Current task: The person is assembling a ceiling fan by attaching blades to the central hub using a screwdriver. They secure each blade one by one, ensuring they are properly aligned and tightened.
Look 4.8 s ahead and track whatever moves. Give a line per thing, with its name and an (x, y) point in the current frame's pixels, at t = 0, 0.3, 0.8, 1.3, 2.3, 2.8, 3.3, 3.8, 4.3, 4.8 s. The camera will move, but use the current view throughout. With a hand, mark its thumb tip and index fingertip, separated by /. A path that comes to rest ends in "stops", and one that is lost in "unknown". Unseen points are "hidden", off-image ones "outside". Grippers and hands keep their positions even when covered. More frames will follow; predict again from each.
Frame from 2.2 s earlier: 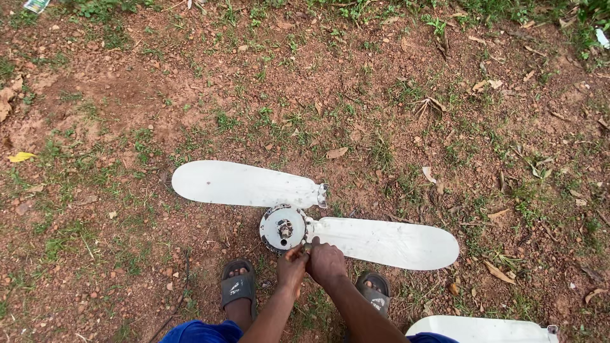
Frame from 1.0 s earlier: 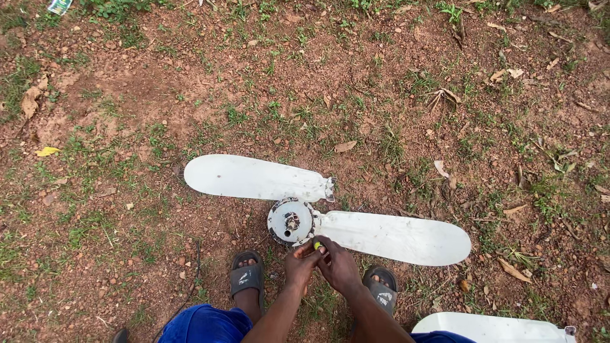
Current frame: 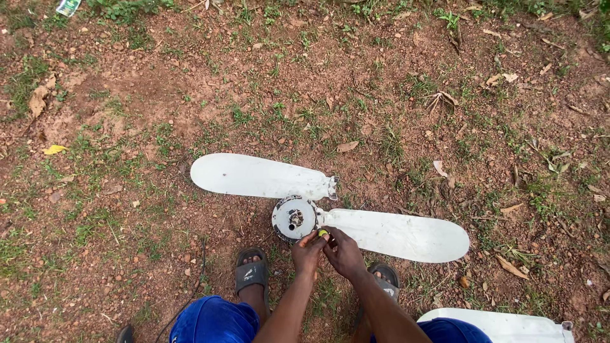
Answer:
yellow and black screwdriver: (323, 233) (323, 234) (320, 237) (321, 237) (322, 237) (323, 237) (337, 223) stops
left hand: (326, 238)/(317, 231) (323, 238)/(317, 231) (322, 244)/(314, 238) (322, 242)/(316, 233) (326, 244)/(317, 237) (326, 242)/(319, 236) (313, 236)/(314, 235) (311, 240)/(309, 239) (312, 241)/(309, 239) (315, 242)/(314, 238)
right hand: (323, 244)/(325, 227) (323, 252)/(325, 226) (320, 250)/(321, 234) (320, 246)/(324, 232) (323, 245)/(326, 236) (324, 246)/(326, 234) (336, 229)/(343, 218) (342, 229)/(350, 220) stops

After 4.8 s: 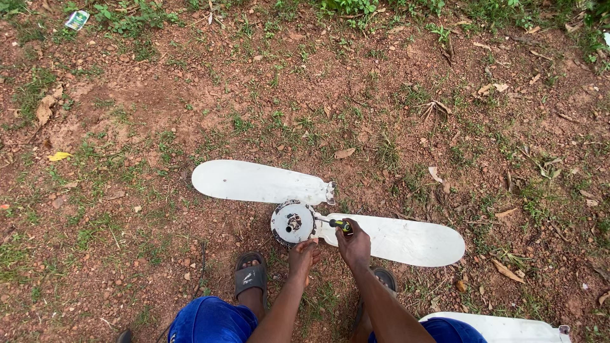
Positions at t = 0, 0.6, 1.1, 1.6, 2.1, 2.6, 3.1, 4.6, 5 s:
yellow and black screwdriver: (336, 224) (335, 223) (333, 223) (331, 224) (329, 223) (330, 219) (326, 218) (320, 215) (316, 214)
left hand: (314, 245)/(312, 241) (315, 245)/(315, 242) (317, 244)/(316, 243) (325, 246)/(325, 230) (326, 246)/(327, 228) (328, 236)/(329, 225) (331, 244)/(328, 223) (323, 227)/(317, 211) (316, 225)/(312, 215)
right hand: (338, 229)/(346, 221) (335, 229)/(344, 219) (335, 230)/(342, 219) (332, 232)/(338, 219) (330, 233)/(337, 219) (326, 216)/(340, 219) (331, 216)/(341, 207) (316, 220)/(323, 206) (314, 219)/(314, 208)

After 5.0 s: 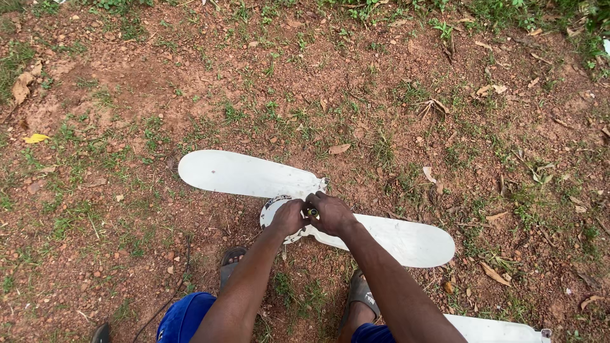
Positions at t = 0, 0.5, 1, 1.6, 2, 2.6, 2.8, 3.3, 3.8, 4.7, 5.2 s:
left hand: (310, 222)/(305, 212) (310, 211)/(308, 203) (311, 214)/(310, 204) (307, 200)/(311, 198) (312, 214)/(308, 206) (314, 217)/(311, 203) (310, 212)/(310, 204) (312, 216)/(308, 206) (307, 212)/(308, 203) stops
right hand: (309, 218)/(309, 206) (308, 214)/(314, 202) (306, 209)/(322, 205) (308, 217)/(310, 202) (305, 211)/(325, 211) (306, 213)/(326, 214) (304, 208)/(325, 211) (304, 215)/(320, 207) (306, 215)/(316, 205) (306, 217)/(315, 202) (304, 215)/(318, 195)

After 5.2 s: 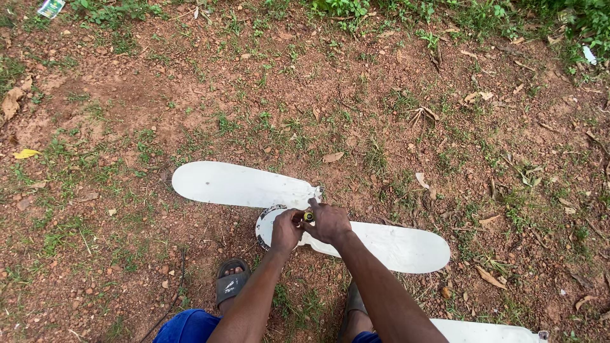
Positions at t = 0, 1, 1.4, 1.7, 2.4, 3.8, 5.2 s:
right hand: (302, 224)/(314, 203) (308, 225)/(309, 216) (300, 223)/(318, 222) (303, 223)/(317, 222) (309, 225)/(309, 215) (302, 222)/(312, 213) (343, 249)/(339, 251)

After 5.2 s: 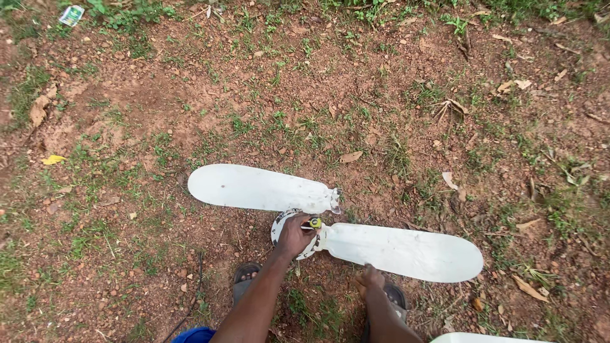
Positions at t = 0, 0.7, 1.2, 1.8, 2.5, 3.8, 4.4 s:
right hand: (364, 259)/(360, 261) (359, 257)/(358, 258) (349, 222)/(352, 219) (321, 239)/(316, 223) (310, 227)/(327, 226) (314, 229)/(332, 233) (311, 227)/(330, 230)

